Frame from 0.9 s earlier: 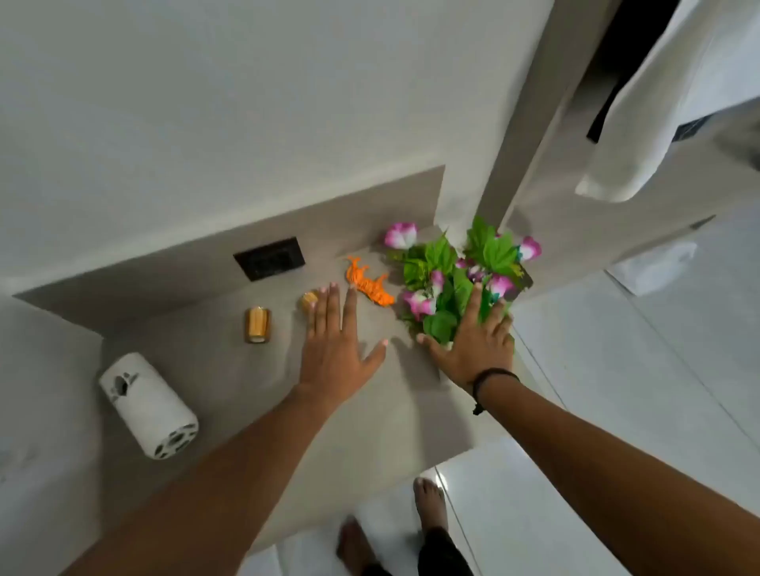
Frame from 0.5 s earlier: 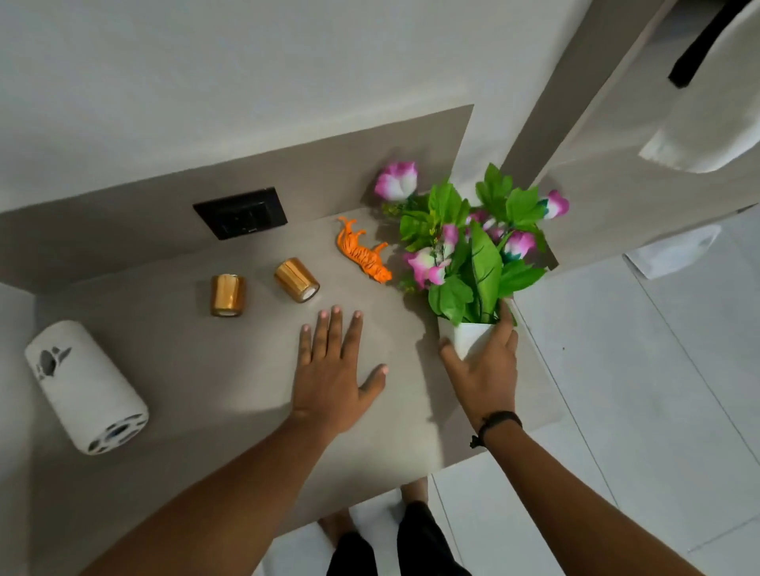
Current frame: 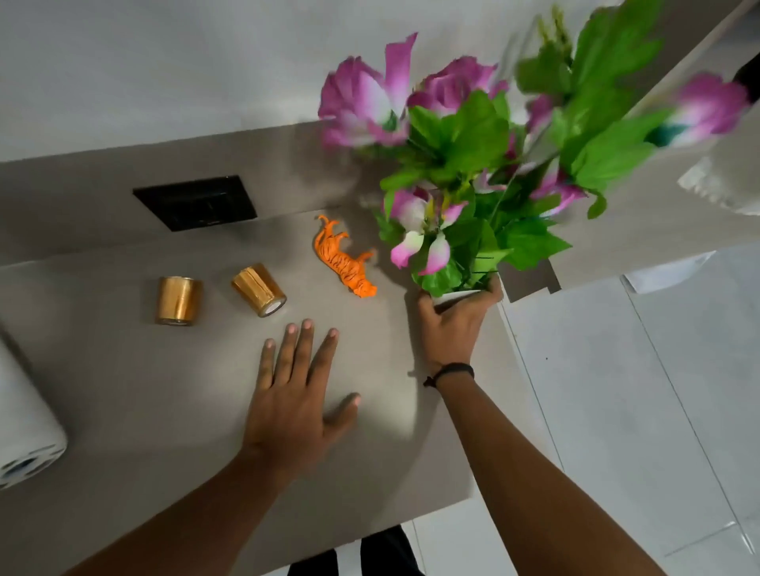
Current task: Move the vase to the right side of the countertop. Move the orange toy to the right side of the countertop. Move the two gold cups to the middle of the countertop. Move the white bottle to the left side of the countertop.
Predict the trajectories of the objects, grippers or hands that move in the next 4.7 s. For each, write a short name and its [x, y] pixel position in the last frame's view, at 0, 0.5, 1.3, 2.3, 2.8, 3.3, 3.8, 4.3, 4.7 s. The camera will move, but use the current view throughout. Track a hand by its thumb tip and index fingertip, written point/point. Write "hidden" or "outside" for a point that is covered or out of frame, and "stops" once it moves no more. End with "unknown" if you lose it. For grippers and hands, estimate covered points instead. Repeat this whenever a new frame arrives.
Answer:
white vase with pink flowers: [481, 196] [481, 166] [477, 171] stops
orange toy tiger: [344, 260] [344, 260] [352, 246] stops
gold candle cup: [259, 290] [259, 290] [259, 290] [258, 278] [278, 270] [285, 270] stops
white air freshener bottle: [21, 422] [21, 422] [21, 422] [21, 422] [21, 422] outside outside outside outside
left hand: [349, 393]/[325, 331] [351, 392]/[325, 329] [352, 389]/[325, 330] [199, 290]/[170, 300] [195, 301]/[155, 286] [42, 358]/outside outside [25, 357]/outside outside
right hand: [423, 293]/[479, 267] [408, 260]/[479, 240] [361, 272]/[368, 265] [234, 297]/[269, 273] [255, 291]/[278, 259] [243, 442]/[259, 362] [250, 435]/[260, 364] [253, 433]/[262, 363] [258, 432]/[264, 362]

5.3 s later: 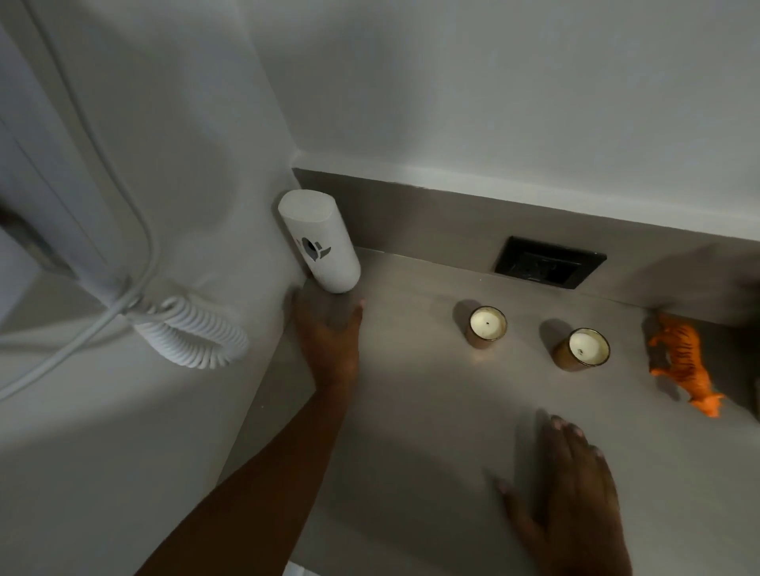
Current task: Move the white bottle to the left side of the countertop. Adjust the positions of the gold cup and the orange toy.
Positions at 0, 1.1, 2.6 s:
gold candle cup: [486, 327] [481, 293] [486, 295]
gold candle cup: [582, 349] [580, 318] [582, 319]
left hand: [364, 304]/[304, 292] [493, 308]/[454, 288] [525, 413]/[511, 351]
right hand: [501, 480]/[554, 419] [556, 330]/[590, 319] outside

